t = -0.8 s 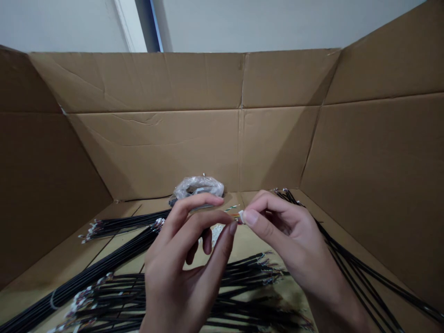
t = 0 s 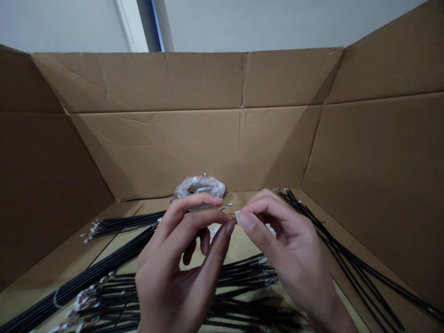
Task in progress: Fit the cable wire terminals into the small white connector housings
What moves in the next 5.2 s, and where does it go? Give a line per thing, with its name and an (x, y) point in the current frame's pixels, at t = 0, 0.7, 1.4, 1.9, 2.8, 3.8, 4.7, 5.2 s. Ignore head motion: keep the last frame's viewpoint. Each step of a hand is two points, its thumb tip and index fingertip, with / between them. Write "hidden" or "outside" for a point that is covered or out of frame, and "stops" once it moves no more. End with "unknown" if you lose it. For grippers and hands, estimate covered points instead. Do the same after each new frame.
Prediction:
black cable with coloured wires: (201, 232) (205, 238) (203, 243) (202, 245) (198, 250) (200, 250) (200, 212) (227, 208)
small white connector housing: (238, 217) (237, 214) (239, 219) (248, 216) (249, 223) (249, 219) (239, 205) (243, 209)
left hand: (220, 222)/(232, 227) (230, 215)/(231, 217) (231, 222)/(238, 230) (230, 220)/(235, 231) (230, 219)/(236, 237) (229, 221)/(233, 239) (219, 210)/(221, 210) (220, 219)/(237, 222)
right hand: (236, 212)/(238, 229) (237, 218)/(228, 209) (234, 219)/(236, 223) (246, 216)/(248, 224) (243, 222)/(242, 229) (247, 217)/(250, 228) (247, 211)/(248, 221) (247, 210)/(249, 220)

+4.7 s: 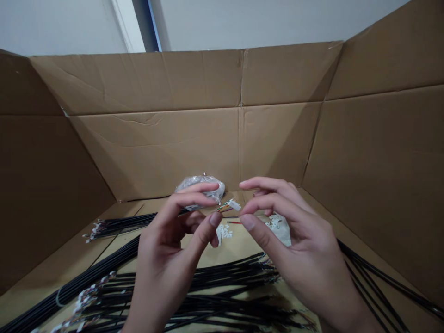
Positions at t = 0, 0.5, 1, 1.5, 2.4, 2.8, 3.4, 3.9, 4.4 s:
black cable with coloured wires: (194, 212) (222, 207) (221, 217) (225, 222) (225, 208) (224, 209) (224, 208) (224, 206) (222, 205)
small white connector housing: (234, 204) (238, 208) (241, 217) (247, 222) (238, 209) (236, 209) (235, 209) stops
left hand: (215, 209)/(216, 209) (215, 218)/(232, 222) (213, 229)/(231, 233) (222, 231)/(235, 234) (215, 221)/(227, 220) (214, 219)/(227, 219) (216, 221)/(228, 217) (214, 219)/(226, 216) (214, 214)/(224, 211)
right hand: (242, 210)/(243, 220) (242, 210)/(243, 219) (242, 221)/(245, 230) (243, 219)/(250, 227) (233, 205)/(226, 198) (231, 204)/(224, 199) (230, 205)/(222, 197) (231, 205)/(222, 197) (226, 206)/(220, 199)

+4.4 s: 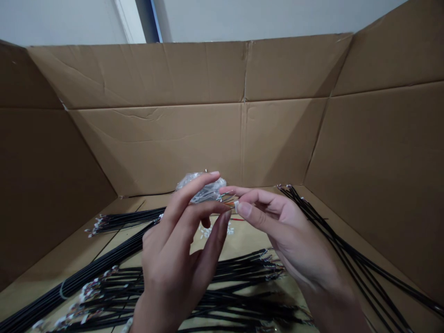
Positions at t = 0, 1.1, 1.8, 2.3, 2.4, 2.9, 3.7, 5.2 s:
black cable with coloured wires: (225, 202) (220, 199) (180, 244) (180, 245) (181, 244) (190, 252) (192, 254) (215, 215)
small white connector housing: (237, 205) (236, 208) (234, 220) (235, 218) (237, 218) (231, 239) (239, 240) (235, 220)
left hand: (217, 210)/(228, 207) (213, 211)/(230, 207) (205, 211)/(218, 222) (208, 212)/(219, 223) (209, 212)/(218, 224) (212, 219)/(230, 233) (248, 231)/(240, 229) (209, 215)/(218, 225)
right hand: (230, 202)/(224, 195) (233, 205)/(235, 214) (237, 216)/(238, 223) (239, 215)/(236, 222) (240, 212)/(238, 221) (237, 226)/(235, 238) (248, 225)/(239, 239) (241, 213)/(239, 226)

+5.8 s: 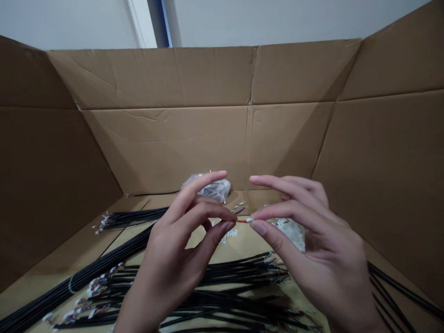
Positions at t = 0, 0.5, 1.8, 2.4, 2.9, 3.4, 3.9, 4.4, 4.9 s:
black cable with coloured wires: (229, 215) (231, 213) (215, 228) (214, 228) (231, 218) (234, 221) (234, 221) (232, 223) (232, 238)
small white connector housing: (250, 220) (263, 202) (260, 198) (257, 197) (254, 196) (250, 191) (249, 202) (250, 222) (241, 260)
left hand: (225, 216)/(234, 225) (226, 215)/(233, 204) (228, 214)/(240, 208) (229, 212)/(238, 204) (232, 213)/(234, 207) (237, 215)/(233, 210) (237, 217)/(231, 212) (232, 222)/(223, 221) (232, 230)/(218, 230)
right hand: (255, 214)/(253, 225) (260, 202)/(262, 209) (257, 197)/(256, 202) (251, 206)/(253, 203) (251, 197)/(249, 206) (252, 200)/(254, 212) (251, 210)/(251, 217) (251, 225)/(256, 232) (248, 256)/(253, 256)

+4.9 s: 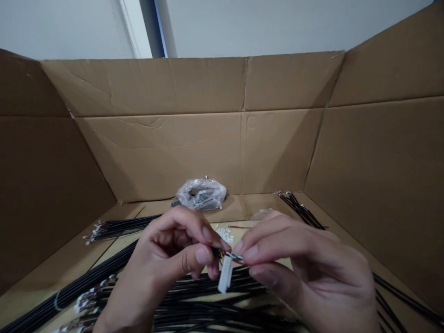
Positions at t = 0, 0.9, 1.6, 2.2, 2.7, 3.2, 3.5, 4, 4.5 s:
black cable with coloured wires: (218, 252) (209, 276) (223, 238) (195, 243) (198, 250) (220, 228) (225, 222) stops
small white connector housing: (225, 274) (191, 330) (240, 244) (249, 222) (246, 238) (229, 224) (221, 213) (226, 213) (227, 212)
left hand: (220, 241)/(206, 243) (205, 265)/(186, 260) (223, 229)/(233, 241) (219, 225)/(229, 231) (229, 230)/(238, 244) (229, 223)/(227, 237) (223, 217)/(222, 223) (225, 214)/(225, 220) (222, 217)/(225, 223)

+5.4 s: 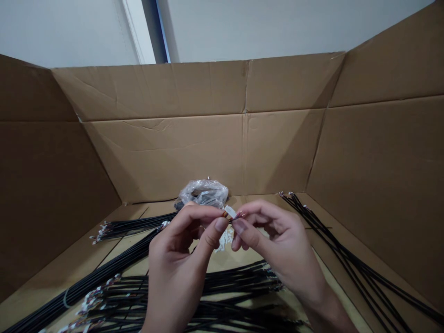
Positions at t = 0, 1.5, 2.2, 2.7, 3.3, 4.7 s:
black cable with coloured wires: (201, 240) (198, 244) stops
small white connector housing: (230, 212) (227, 209) (231, 212) (237, 217) (238, 217) (233, 213)
right hand: (228, 221)/(232, 225) (232, 218)/(236, 220) (228, 221)/(233, 222) (230, 217)/(231, 230) (238, 214)/(237, 240) (240, 211)/(229, 233)

